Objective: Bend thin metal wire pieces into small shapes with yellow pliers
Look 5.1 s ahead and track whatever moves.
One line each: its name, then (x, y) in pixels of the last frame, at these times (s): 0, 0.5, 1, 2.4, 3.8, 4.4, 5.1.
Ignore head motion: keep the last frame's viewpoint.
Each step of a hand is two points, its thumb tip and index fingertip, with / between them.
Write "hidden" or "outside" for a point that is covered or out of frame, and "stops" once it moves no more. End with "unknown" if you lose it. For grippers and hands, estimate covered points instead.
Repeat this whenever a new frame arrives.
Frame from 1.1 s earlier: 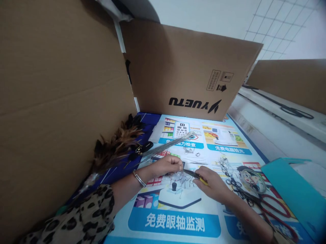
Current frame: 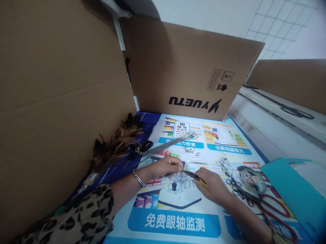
left hand: (183, 170)/(180, 173) (184, 168)/(181, 172) (184, 166)/(183, 172) (184, 163)/(182, 170) (184, 162)/(182, 169) (184, 161)/(183, 168) (184, 162)/(184, 167)

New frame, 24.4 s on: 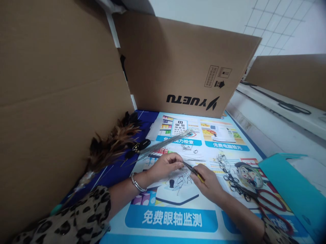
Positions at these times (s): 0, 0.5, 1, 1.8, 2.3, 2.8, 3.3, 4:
yellow-handled pliers: (196, 172) (196, 172) (196, 172) (196, 172) (194, 176) (194, 176) (201, 166) (201, 177)
small bent wire piece: (182, 163) (183, 163) (181, 161) (177, 158) (177, 160) (177, 161) (177, 159) (176, 156)
left hand: (183, 164)/(182, 164) (183, 165)/(182, 163) (181, 159)/(179, 160) (176, 152)/(176, 156) (178, 153)/(176, 158) (178, 154)/(177, 158) (178, 153)/(177, 157) (176, 151)/(175, 155)
right hand: (193, 176)/(192, 173) (193, 175)/(193, 172) (193, 175)/(193, 172) (193, 175)/(192, 172) (191, 179)/(190, 174) (191, 179)/(190, 174) (200, 170)/(198, 164) (203, 183)/(205, 179)

